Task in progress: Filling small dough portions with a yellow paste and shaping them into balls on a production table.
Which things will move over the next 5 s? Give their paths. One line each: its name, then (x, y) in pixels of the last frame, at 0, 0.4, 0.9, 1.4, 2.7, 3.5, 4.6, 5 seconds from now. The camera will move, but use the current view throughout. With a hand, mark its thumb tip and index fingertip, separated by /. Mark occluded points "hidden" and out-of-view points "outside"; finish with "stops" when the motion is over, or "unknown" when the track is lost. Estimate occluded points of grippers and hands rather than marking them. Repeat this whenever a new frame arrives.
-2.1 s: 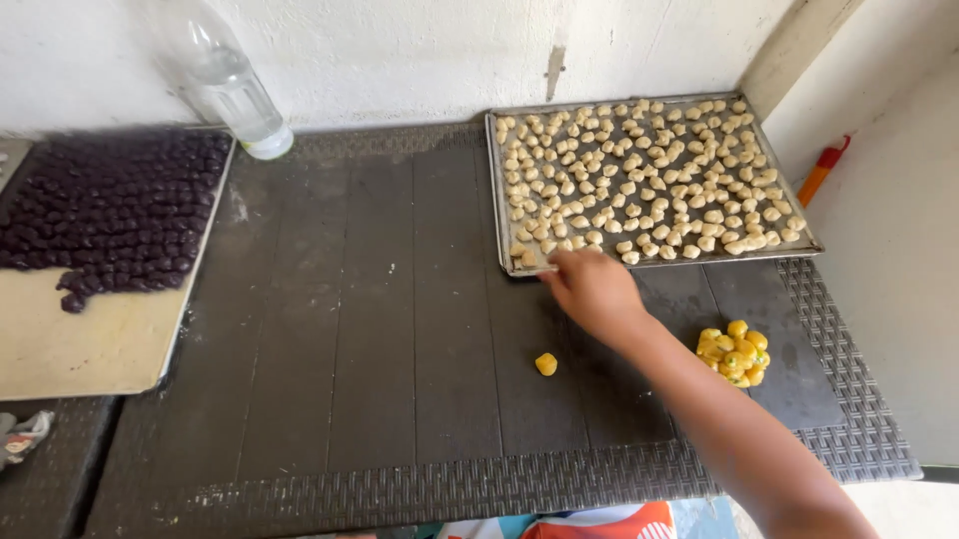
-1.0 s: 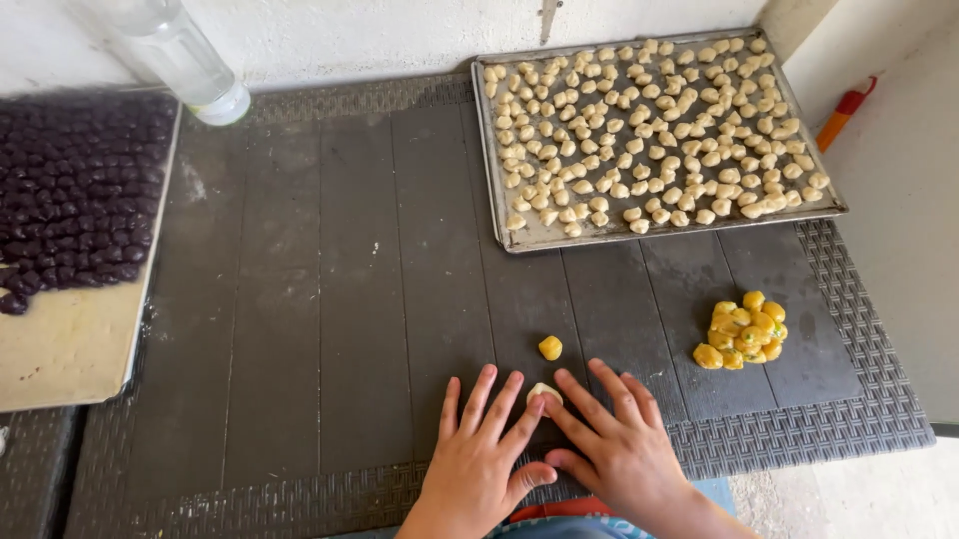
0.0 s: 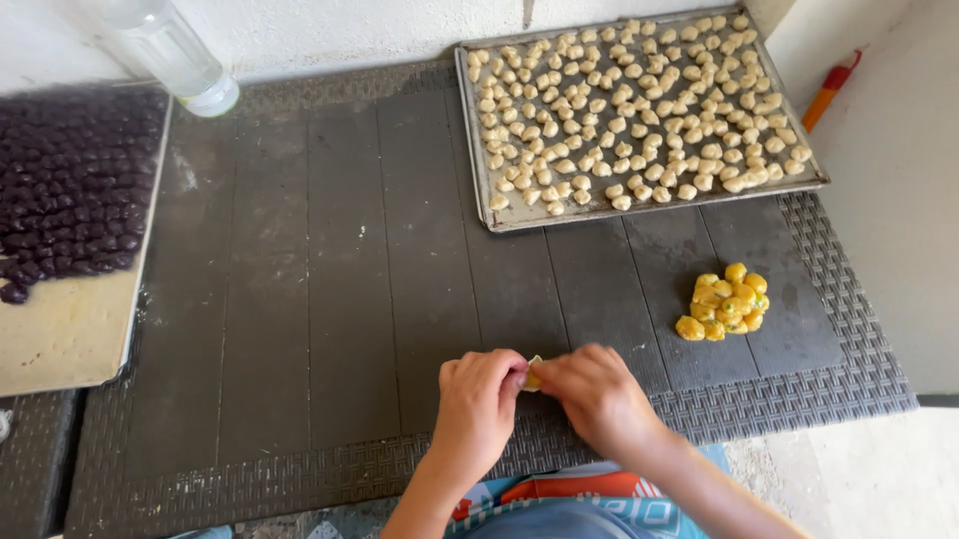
pale dough portion: (532, 371) (537, 384) (538, 371) (528, 368) (564, 281) hidden (598, 261) (598, 261)
left hand: (518, 371)/(521, 377) (523, 388)/(526, 372) (550, 390)/(539, 357) (527, 365)/(520, 369) (491, 374)/(477, 344) (487, 371)/(481, 351) (547, 425)/(530, 355) (555, 424)/(543, 358)
right hand: (551, 378)/(533, 373) (534, 409)/(532, 360) (547, 367)/(530, 365) (555, 374)/(533, 348) (568, 289)/(572, 288) (567, 200)/(553, 190) (536, 408)/(529, 348) (705, 339)/(691, 318)

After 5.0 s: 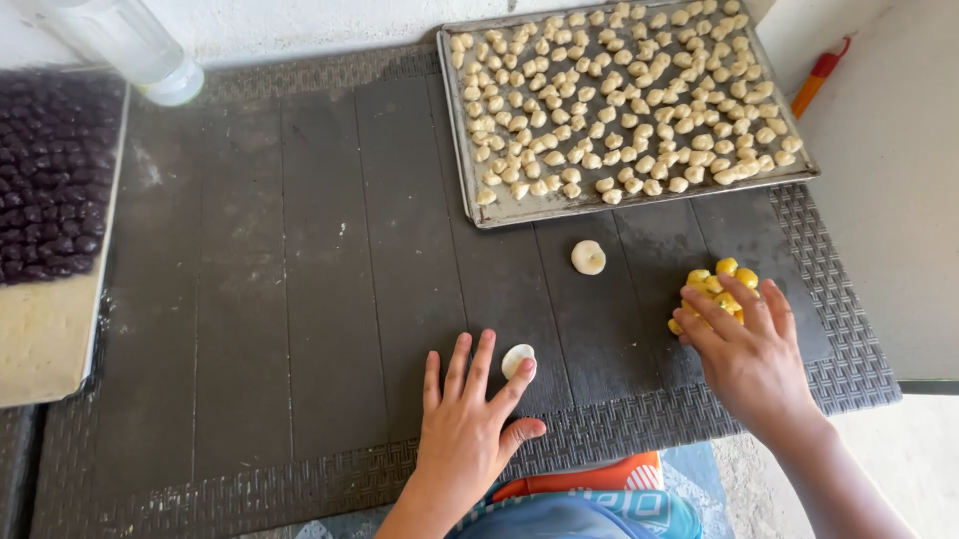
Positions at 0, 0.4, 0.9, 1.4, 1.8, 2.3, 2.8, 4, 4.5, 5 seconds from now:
pale dough portion: (518, 361) (522, 364) (523, 362) (524, 366) (531, 385) (536, 378) (515, 383) (520, 400) (563, 276) (563, 276)
yellow paste ball: (676, 325) (676, 325) (589, 355) (526, 370) hidden hidden hidden hidden hidden hidden
left hand: (547, 425)/(534, 358) (510, 371)/(508, 349) (513, 361)/(512, 354) (508, 365)/(513, 372) (516, 392)/(522, 376) (558, 396)/(541, 357) (514, 394)/(516, 389) (487, 386)/(468, 354) (486, 385)/(476, 360) (482, 385)/(474, 360)
right hand: (696, 334)/(682, 313) (702, 344)/(672, 311) (597, 360)/(579, 343) (549, 373)/(522, 367) (532, 398)/(528, 361) (542, 360)/(528, 359) (531, 385)/(519, 351) (515, 398)/(521, 391) (573, 248)/(563, 244) (550, 216)/(565, 220)

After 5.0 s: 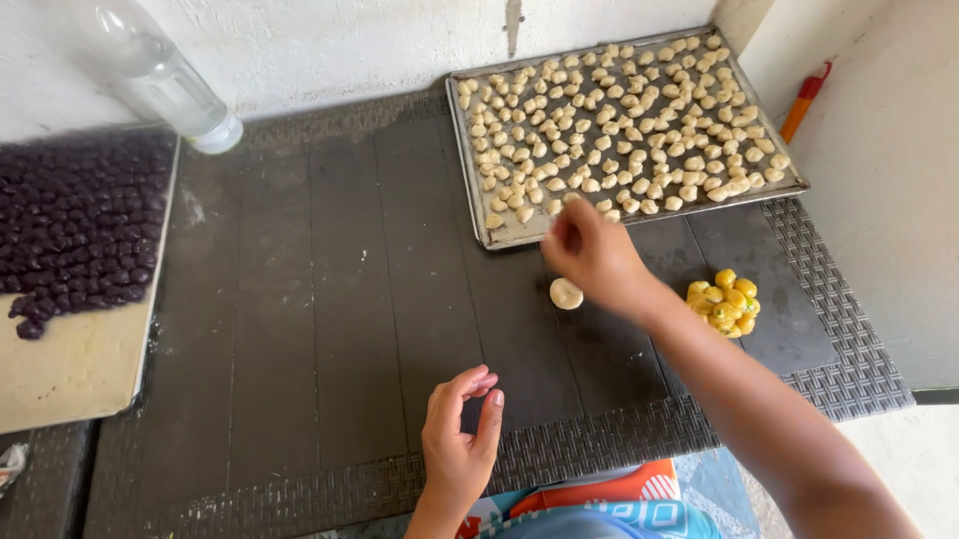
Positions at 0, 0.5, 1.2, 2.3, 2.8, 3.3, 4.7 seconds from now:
pale dough portion: (571, 201) (536, 385) (552, 398) stops
yellow paste ball: hidden hidden hidden hidden (793, 281) hidden (557, 407)
left hand: (495, 396)/(487, 373) (507, 398)/(508, 368) (553, 449)/(540, 389) (551, 446)/(536, 392) (555, 450)/(541, 390) (566, 460)/(556, 396) (547, 418)/(533, 386)
right hand: (553, 239)/(567, 241) (533, 386)/(540, 383) (688, 307)/(691, 272) (753, 293)/(723, 304) (766, 292)/(753, 284) (603, 381)/(634, 399) (565, 403)/(553, 387)

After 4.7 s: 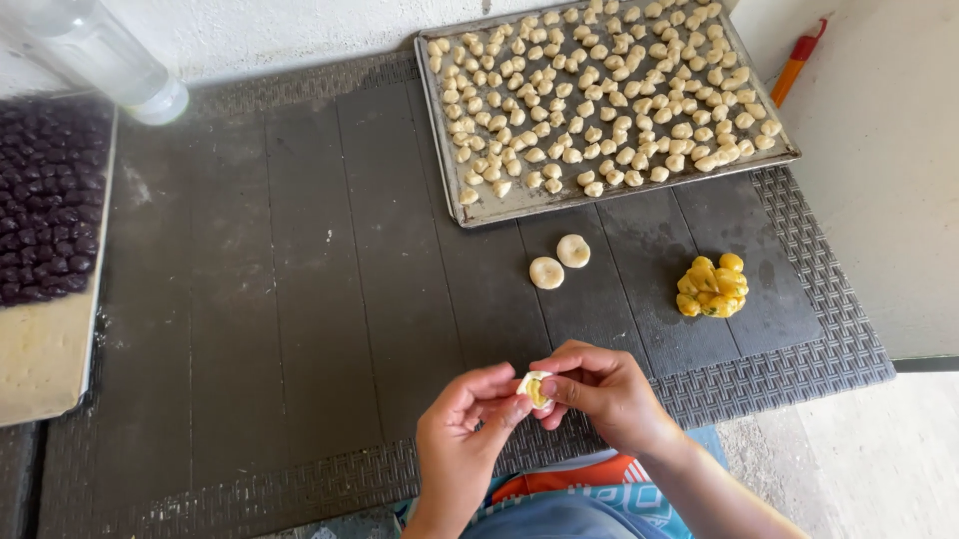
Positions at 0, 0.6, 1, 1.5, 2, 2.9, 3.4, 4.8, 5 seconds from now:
pale dough portion: (533, 386) (513, 383) (520, 388) (518, 388) (520, 390) (622, 242) stops
pale dough portion: hidden hidden hidden hidden hidden (594, 189) (520, 348) (521, 373) (523, 376)
yellow paste ball: hidden hidden hidden hidden hidden hidden hidden (692, 324) (555, 366)
left hand: (525, 404)/(511, 371) (515, 403)/(518, 386) (517, 396)/(517, 364) (534, 420)/(508, 362) (488, 395)/(466, 360) (487, 395)/(471, 360) (482, 392)/(473, 363) (543, 444)/(532, 383) (514, 378)/(507, 360)
right hand: (545, 387)/(532, 371) (536, 379)/(513, 365) (515, 385)/(522, 365) (512, 401)/(512, 361) (510, 386)/(508, 365) (582, 194)/(600, 173) (522, 352)/(512, 344) (677, 341)/(676, 309) (553, 383)/(556, 335)

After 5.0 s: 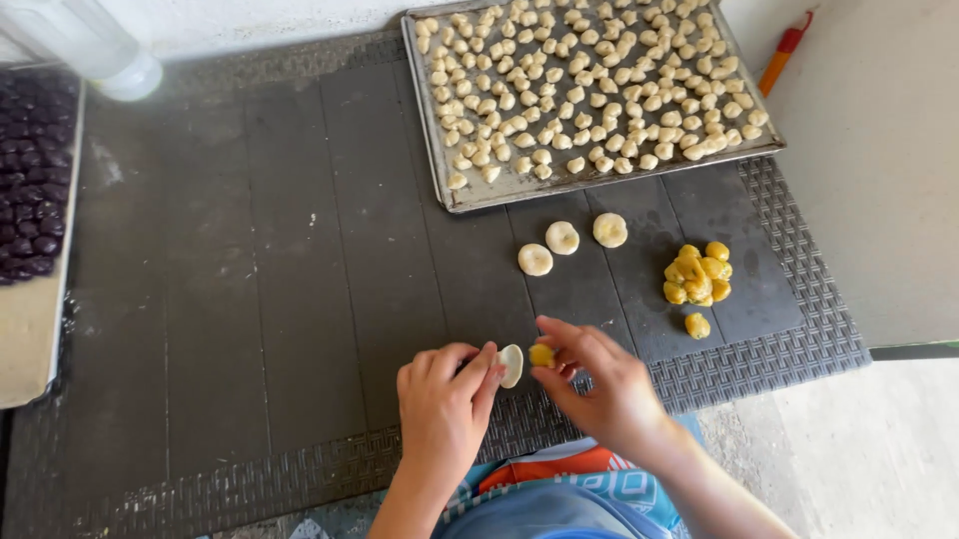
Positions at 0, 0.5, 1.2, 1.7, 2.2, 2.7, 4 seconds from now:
yellow paste ball: (541, 355) (515, 366) hidden hidden hidden hidden hidden
left hand: (500, 368)/(493, 350) (504, 383)/(502, 372) (519, 374)/(516, 356) (500, 391)/(500, 370) (491, 374)/(496, 340) (502, 394)/(487, 366) (453, 375)/(444, 355)
right hand: (539, 372)/(542, 323) (513, 370)/(502, 340) (527, 363)/(512, 350) (510, 368)/(493, 343) (501, 367)/(500, 348) (505, 381)/(492, 342) (478, 263)/(469, 243)

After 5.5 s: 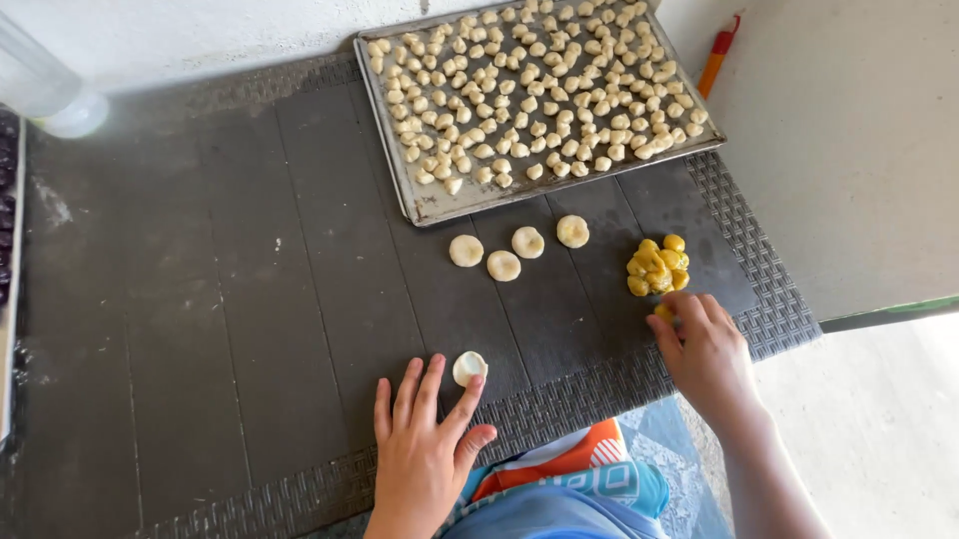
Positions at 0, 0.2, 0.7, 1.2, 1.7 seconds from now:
pale dough portion: (470, 368) (470, 372) (476, 375) (482, 388) (469, 359)
yellow paste ball: (664, 311) (580, 341) (481, 382) (480, 396) hidden
left hand: (494, 431)/(483, 375) (458, 376)/(455, 358) (476, 387)/(467, 382) (470, 397)/(467, 382) (468, 374)/(458, 355)
right hand: (656, 323)/(667, 306) (575, 358)/(570, 326) (487, 378)/(473, 339) (487, 409)/(470, 375) (484, 364)/(458, 372)

